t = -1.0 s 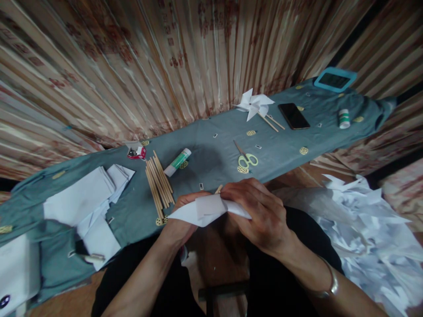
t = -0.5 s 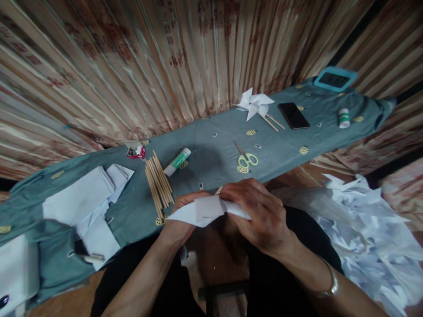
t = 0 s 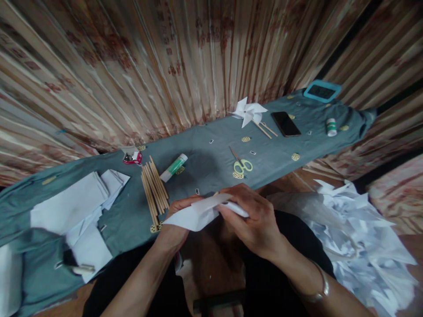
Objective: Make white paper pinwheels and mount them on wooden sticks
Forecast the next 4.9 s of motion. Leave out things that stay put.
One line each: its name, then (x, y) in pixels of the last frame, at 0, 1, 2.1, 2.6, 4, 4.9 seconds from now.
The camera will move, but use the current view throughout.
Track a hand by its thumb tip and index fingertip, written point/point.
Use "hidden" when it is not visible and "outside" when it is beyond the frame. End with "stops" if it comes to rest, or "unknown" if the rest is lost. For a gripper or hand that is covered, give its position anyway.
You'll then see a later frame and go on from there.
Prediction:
white paper pinwheel on wooden stick: (205, 210) (212, 194) (202, 208) (204, 207) (201, 205) (202, 171)
left hand: (209, 207)/(205, 208) (211, 209)/(205, 207) (207, 222)/(201, 220) (209, 221)/(206, 221) (212, 221)/(208, 219) (214, 197)/(207, 191)
right hand: (220, 205)/(217, 204) (211, 197)/(216, 194) (204, 204)/(206, 201) (205, 202)/(206, 202) (203, 204)/(206, 198) (236, 149)/(235, 149)

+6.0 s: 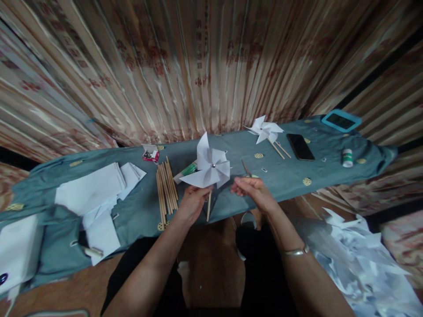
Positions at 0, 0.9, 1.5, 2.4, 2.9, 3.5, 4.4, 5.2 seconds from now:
white paper pinwheel on wooden stick: (213, 167) (214, 160) (228, 166) (229, 167) (230, 167) (239, 176) (238, 176) (235, 173)
left hand: (216, 187)/(210, 180) (218, 189)/(214, 184) (226, 196)/(222, 190) (224, 194)/(220, 188) (225, 195)/(221, 189) (229, 204)/(228, 198) (229, 206)/(228, 198) (228, 202)/(226, 201)
right hand: (233, 179)/(231, 190) (223, 197)/(225, 205) (257, 165)/(244, 165) (243, 177)/(240, 170) (247, 180)/(239, 173) (256, 179)/(242, 173) (242, 183)/(241, 176) (256, 164)/(240, 167)

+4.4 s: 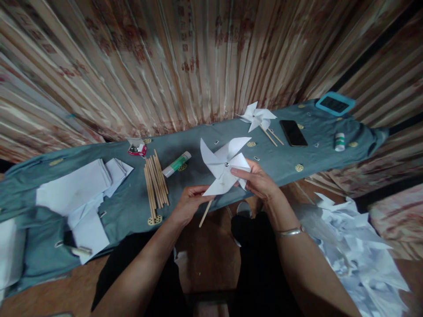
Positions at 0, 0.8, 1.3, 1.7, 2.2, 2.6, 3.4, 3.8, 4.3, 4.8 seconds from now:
white paper pinwheel on wooden stick: (226, 166) (223, 163) (222, 163) (218, 162) (213, 157) (209, 155) (201, 152) stops
left hand: (218, 197)/(217, 189) (217, 194)/(215, 192) (216, 193)/(214, 188) (215, 191)/(213, 185) (212, 187)/(209, 182) (210, 184)/(207, 180) (205, 181)/(202, 175) stops
right hand: (229, 173)/(229, 166) (243, 152)/(228, 157) (237, 155)/(233, 158) (233, 161)/(233, 159) (229, 161)/(230, 157) (235, 156)/(238, 157) (205, 180)/(209, 179) (208, 173)/(211, 180) (204, 177)/(205, 181) (213, 166)/(212, 171)

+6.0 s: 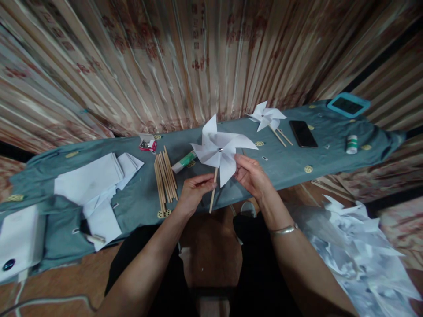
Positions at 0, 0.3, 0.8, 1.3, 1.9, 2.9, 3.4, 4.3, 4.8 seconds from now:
white paper pinwheel on wooden stick: (219, 151) (220, 152) (219, 151) (210, 147) (222, 156) (213, 150) (212, 150) (218, 154) (219, 154)
right hand: (234, 156)/(231, 158) (231, 158)/(230, 160) (226, 160)/(226, 161) (222, 171)/(219, 170) (244, 155)/(242, 156) (222, 167)/(224, 169) (236, 160)/(235, 169) (235, 161)/(234, 163) (245, 151)/(238, 158)

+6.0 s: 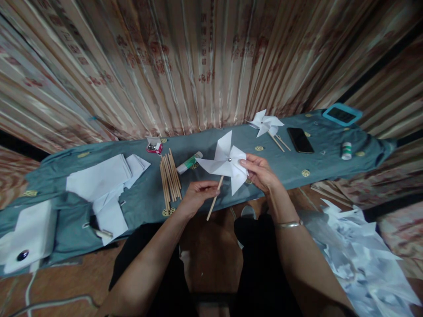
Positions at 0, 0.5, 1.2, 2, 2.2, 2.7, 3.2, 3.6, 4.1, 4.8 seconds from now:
white paper pinwheel on wooden stick: (229, 161) (229, 162) (222, 161) (222, 158) (222, 158) (221, 157) (225, 159) (226, 160) (223, 158) (220, 157)
right hand: (239, 162)/(236, 159) (236, 166)/(236, 163) (223, 166)/(223, 164) (236, 161)/(235, 164) (234, 162)/(233, 165) (223, 169)/(222, 178) (246, 156)/(242, 157) (237, 161)/(237, 163) (231, 165)/(233, 171) (223, 168)/(226, 174)

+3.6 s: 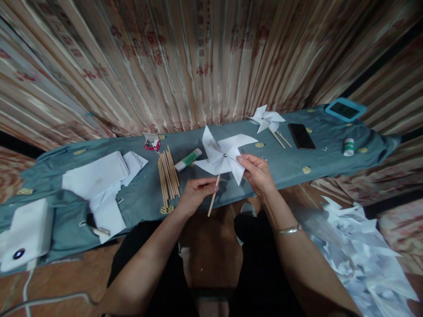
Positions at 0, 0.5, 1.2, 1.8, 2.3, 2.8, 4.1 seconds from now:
white paper pinwheel on wooden stick: (225, 157) (222, 155) (219, 154) (217, 153) (229, 161) (224, 158) (213, 151)
left hand: (222, 189)/(219, 181) (220, 186)/(217, 178) (220, 185)/(217, 179) (217, 185)/(213, 180) (223, 192)/(221, 186) (221, 188)/(218, 180) (216, 181)/(214, 176)
right hand: (236, 158)/(236, 160) (230, 162)/(232, 168) (222, 165)/(225, 171) (249, 153)/(246, 161) (244, 155)/(242, 159) (238, 160)/(239, 164) (217, 170)/(218, 174)

